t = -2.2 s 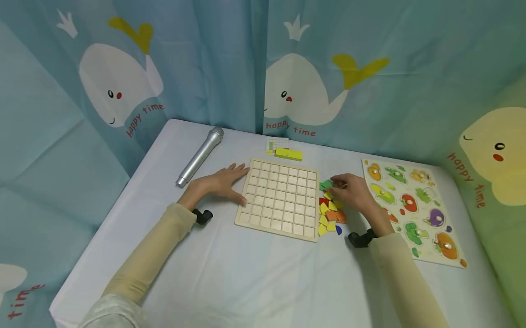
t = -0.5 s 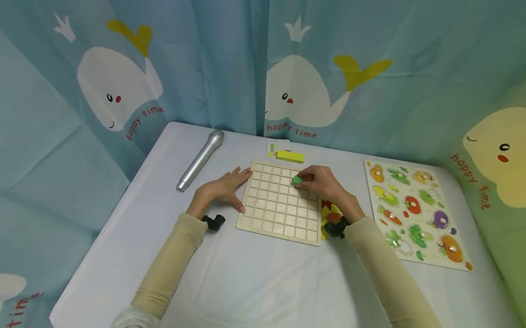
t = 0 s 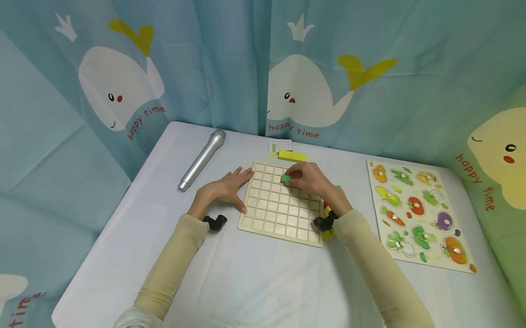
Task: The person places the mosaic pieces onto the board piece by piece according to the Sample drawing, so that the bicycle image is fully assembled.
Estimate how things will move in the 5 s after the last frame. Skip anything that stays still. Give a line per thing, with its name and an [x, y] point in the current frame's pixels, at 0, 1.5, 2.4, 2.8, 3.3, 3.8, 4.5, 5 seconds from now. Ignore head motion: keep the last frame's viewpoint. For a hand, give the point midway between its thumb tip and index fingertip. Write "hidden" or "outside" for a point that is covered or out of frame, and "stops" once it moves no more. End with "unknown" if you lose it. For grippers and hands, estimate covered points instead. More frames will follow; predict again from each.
green square tile: [285, 179] [316, 186] [329, 194] stops
yellow square tile: hidden hidden [336, 197] [336, 197] [339, 196] [324, 193] [300, 188] [287, 186]
right hand: [296, 180] [327, 188] [346, 198] [345, 198] [348, 195] [334, 192] [310, 186] [297, 185]

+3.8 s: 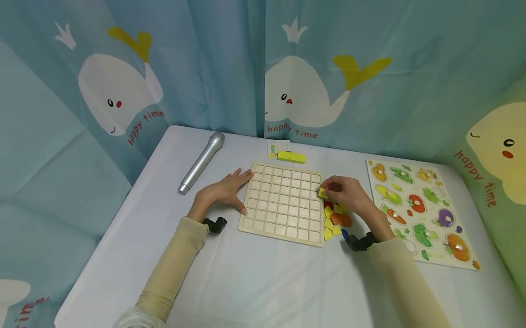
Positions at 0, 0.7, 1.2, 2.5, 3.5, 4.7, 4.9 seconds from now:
yellow square tile: [323, 193] [299, 189] [286, 186] [274, 188] stops
right hand: [333, 191] [309, 186] [296, 185] [284, 186] [305, 186] [337, 194] [340, 194]

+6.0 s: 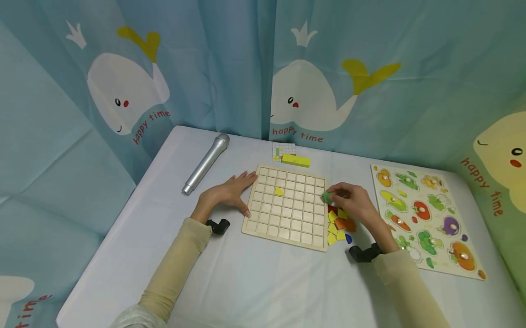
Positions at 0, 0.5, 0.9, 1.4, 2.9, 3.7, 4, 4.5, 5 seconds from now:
green square tile: [326, 197] [309, 195] [294, 192] [279, 187] [269, 189] stops
right hand: [339, 195] [321, 192] [307, 189] [293, 186] [287, 187] [323, 189] [334, 191] [342, 193] [345, 193]

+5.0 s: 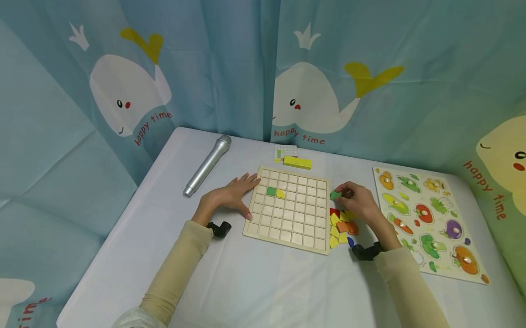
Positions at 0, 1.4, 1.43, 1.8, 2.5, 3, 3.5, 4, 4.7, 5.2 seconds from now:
green square tile: [335, 196] [302, 195] [301, 196] [291, 195] [279, 187] [277, 191] [271, 197] stops
right hand: [347, 195] [315, 193] [314, 193] [305, 192] [292, 188] [291, 191] [283, 197] [280, 199] [289, 196] [316, 186]

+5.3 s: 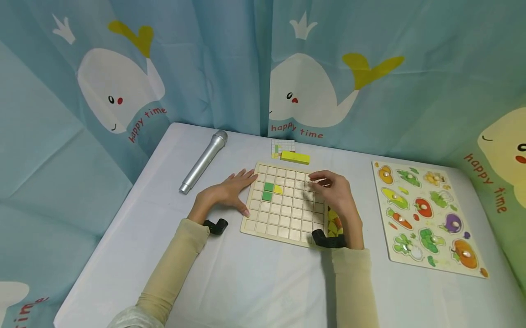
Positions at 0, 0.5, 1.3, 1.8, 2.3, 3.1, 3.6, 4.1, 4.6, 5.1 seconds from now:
green square tile: [344, 192] [344, 191] [343, 191] [341, 193] [335, 190] [308, 192] [292, 195] [277, 201] [266, 204] [264, 205]
right hand: [321, 181] [343, 178] [354, 187] [352, 191] [349, 185] [322, 189] [306, 195] [292, 200] [279, 203] [277, 206]

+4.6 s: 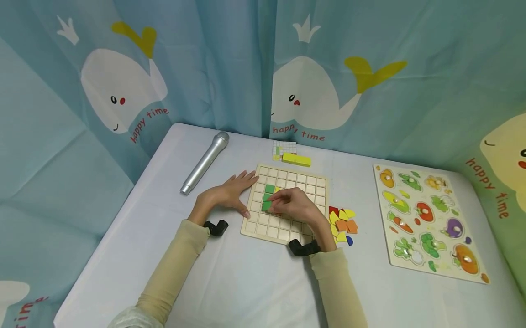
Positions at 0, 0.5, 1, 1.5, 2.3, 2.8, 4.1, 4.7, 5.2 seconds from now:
yellow curved mosaic piece: [333, 218] [333, 218] [333, 218] [333, 218] [333, 218] [333, 216] [312, 214] [286, 213] [269, 213]
right hand: [280, 205] [278, 208] [280, 208] [302, 205] [343, 214] [344, 216] [324, 215] [298, 214] [281, 212]

